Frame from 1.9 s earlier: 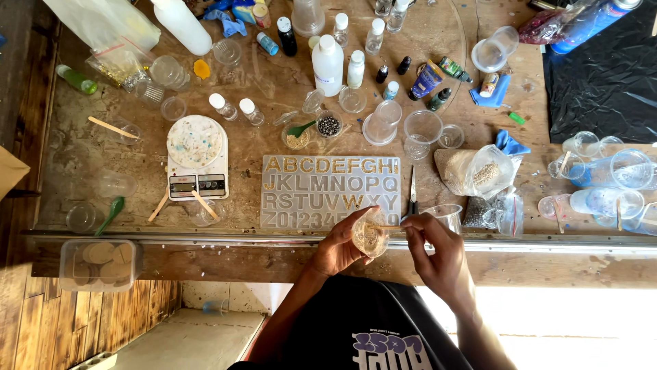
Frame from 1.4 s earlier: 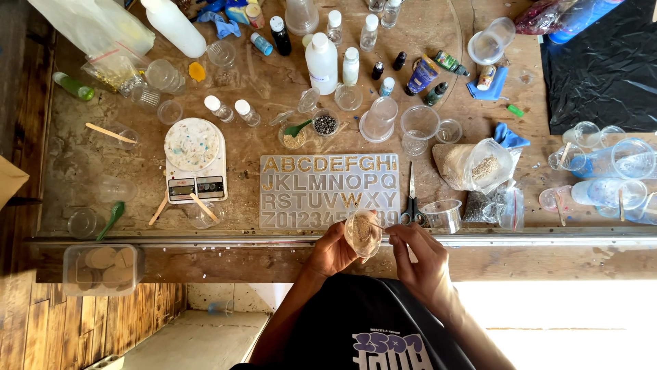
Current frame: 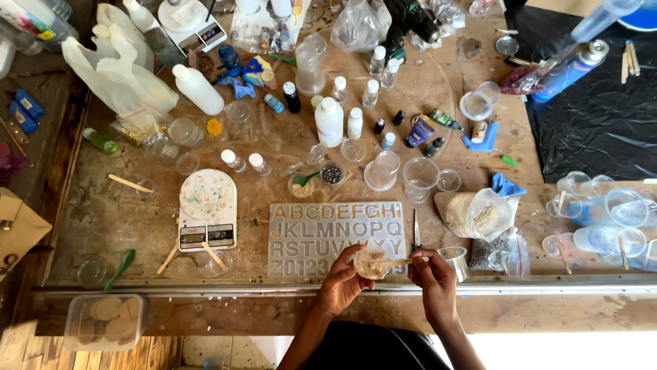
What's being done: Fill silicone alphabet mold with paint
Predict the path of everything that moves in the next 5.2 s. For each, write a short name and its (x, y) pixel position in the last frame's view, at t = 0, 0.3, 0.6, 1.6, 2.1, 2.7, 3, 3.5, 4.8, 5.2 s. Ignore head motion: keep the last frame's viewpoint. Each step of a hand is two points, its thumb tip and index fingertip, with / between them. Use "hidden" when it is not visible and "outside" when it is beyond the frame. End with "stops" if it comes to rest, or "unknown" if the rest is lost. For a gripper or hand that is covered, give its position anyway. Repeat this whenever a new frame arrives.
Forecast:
small clear plastic cup of gold mixture: (371, 264) (368, 260) (367, 253) (371, 232) (381, 221) (379, 216) (380, 218) (378, 216) (385, 212) (385, 212)
wooden stir stick: (398, 262) (395, 256) (394, 248) (402, 229) (406, 220) (403, 215) (404, 212) (411, 213) (408, 208) (408, 208)
left hand: (355, 269)/(365, 246) (361, 275)/(360, 248) (372, 269)/(371, 239) (379, 245)/(372, 220) (389, 232)/(384, 209) (382, 227)/(378, 206) (385, 229)/(379, 208) (383, 229)/(376, 207) (382, 226)/(384, 204) (382, 226)/(385, 204)
right hand: (417, 257)/(410, 258) (415, 252)/(409, 254) (413, 242)/(407, 246) (424, 229)/(416, 230) (421, 221)/(416, 220) (422, 215)/(417, 212) (419, 215)/(414, 211) (433, 217)/(428, 214) (421, 213)/(416, 209) (422, 215)/(418, 210)

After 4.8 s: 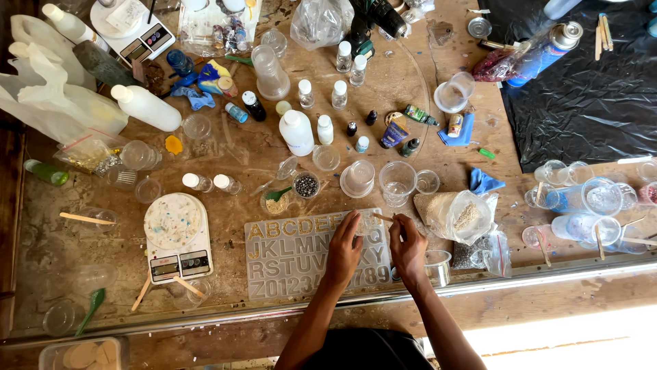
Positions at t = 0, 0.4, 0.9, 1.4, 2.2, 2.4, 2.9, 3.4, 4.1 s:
small clear plastic cup of gold mixture: (362, 223) (362, 223) (359, 224) (347, 226) (330, 246) (325, 257) stops
left hand: (361, 237)/(361, 216) (361, 236)/(361, 215) (357, 238)/(356, 217) (349, 240)/(339, 220) (338, 261)/(319, 240) (334, 268)/(318, 246) (334, 271)/(315, 250) stops
right hand: (399, 223)/(394, 219) (400, 224)/(396, 220) (400, 224)/(396, 220) (390, 225)/(385, 222) (388, 224)/(384, 221) stops

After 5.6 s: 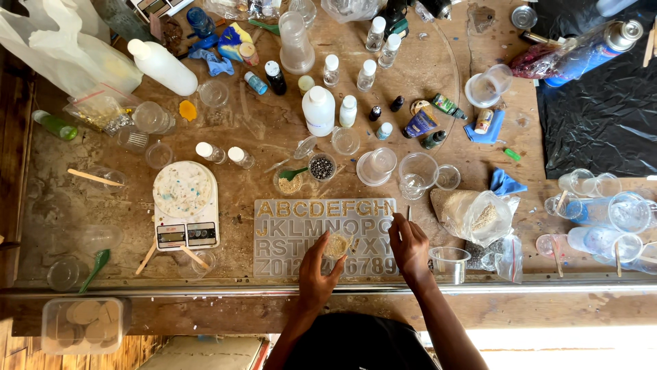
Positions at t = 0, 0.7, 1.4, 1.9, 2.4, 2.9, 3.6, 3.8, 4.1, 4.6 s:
small clear plastic cup of gold mixture: (336, 247) (336, 247) (336, 246) (336, 245) (335, 245) (336, 245) (335, 251) (338, 253) (358, 268) (374, 287)
wooden stir stick: (391, 211) (389, 211) (391, 212) (391, 212) (390, 212) (391, 213) (405, 232) (401, 252) (401, 277) (394, 289)
left hand: (344, 257)/(328, 237) (345, 258)/(328, 239) (344, 257)/(327, 238) (344, 256)/(328, 238) (345, 258)/(328, 239) (345, 257)/(329, 238) (345, 262)/(328, 241) (339, 263)/(329, 245) (359, 279)/(353, 251) (372, 299)/(374, 272)
right hand: (396, 220)/(392, 217) (392, 224)/(389, 221) (395, 226)/(392, 222) (395, 225)/(392, 222) (396, 226)/(394, 223) (395, 224)/(392, 220) (423, 242)/(418, 238) (423, 261)/(417, 256) (427, 284)/(420, 281) (408, 303)/(404, 296)

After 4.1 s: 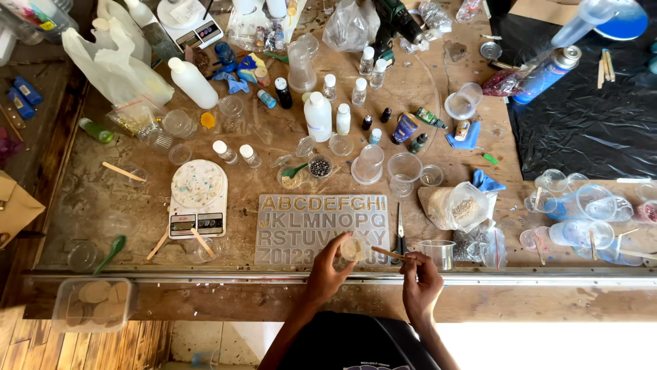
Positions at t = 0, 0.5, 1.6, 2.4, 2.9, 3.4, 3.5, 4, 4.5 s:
small clear plastic cup of gold mixture: (351, 250) (365, 260) (364, 253) (366, 250) (368, 252) (364, 248) (364, 249) (365, 248) (363, 244)
wooden stir stick: (389, 253) (381, 258) (384, 258) (374, 252) (375, 259) (374, 255) (375, 255) (381, 250) (381, 251)
left hand: (352, 262)/(347, 232) (363, 274)/(364, 244) (359, 267)/(359, 238) (365, 265)/(363, 235) (362, 265)/(364, 236) (359, 261)/(359, 234) (359, 261)/(357, 234) (360, 258)/(359, 232) (354, 259)/(355, 229)
right hand: (412, 258)/(407, 256) (394, 270)/(390, 264) (402, 259)/(394, 257) (384, 264)/(378, 255) (383, 273)/(377, 266) (384, 261)/(377, 260) (386, 263)/(376, 262) (391, 255)/(385, 252) (394, 260)/(389, 254)

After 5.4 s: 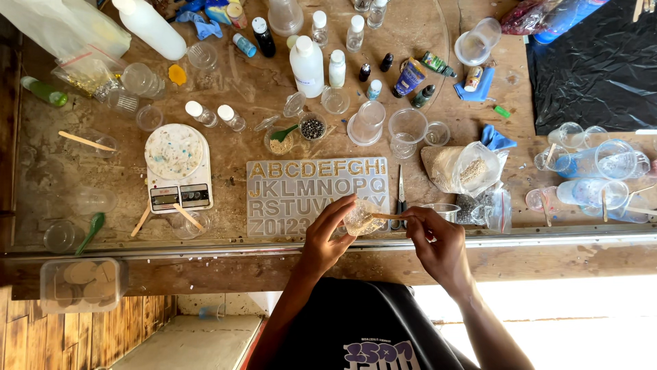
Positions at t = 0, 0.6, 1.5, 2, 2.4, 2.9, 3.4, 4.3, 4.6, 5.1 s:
small clear plastic cup of gold mixture: (362, 218) (365, 210) (363, 208) (358, 172) (351, 173) (320, 210) (300, 212) (301, 212) stops
wooden stir stick: (388, 216) (392, 209) (386, 203) (400, 176) (389, 165) stops
left hand: (358, 230)/(356, 205) (358, 220)/(359, 194) (371, 216)/(369, 189) (356, 186)/(348, 165) (356, 186)/(342, 168) (329, 220)/(312, 203) (313, 218)/(292, 205) (310, 219)/(292, 207) (309, 220)/(291, 206) (316, 218)/(296, 204)
right hand: (409, 220)/(399, 219) (415, 206)/(405, 205) (409, 200)/(403, 196) (420, 181)/(415, 176) (402, 173)/(397, 169) stops

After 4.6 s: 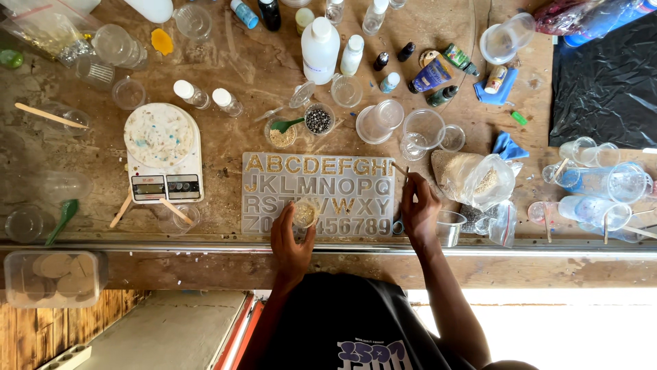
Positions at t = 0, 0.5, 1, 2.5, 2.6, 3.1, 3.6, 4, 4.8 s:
small clear plastic cup of gold mixture: (304, 215) (310, 217) (309, 215) (355, 218) (354, 219) (323, 217) stops
wooden stir stick: (399, 169) (400, 171) (402, 170) (397, 243) (398, 236) (402, 174) (401, 175) (399, 172) (395, 171)
left hand: (311, 223)/(293, 209) (320, 223)/(300, 209) (319, 223)/(299, 209) (349, 228)/(341, 210) (350, 228)/(342, 210) (329, 229)/(312, 209) (327, 227)/(313, 208) stops
right hand: (413, 182)/(408, 177) (416, 182)/(411, 177) (417, 183)/(413, 178) (424, 266)/(416, 266) (424, 259)/(416, 258) (418, 190)/(413, 184) (412, 190)/(407, 185) (409, 184)/(402, 180) (405, 183)/(399, 178)

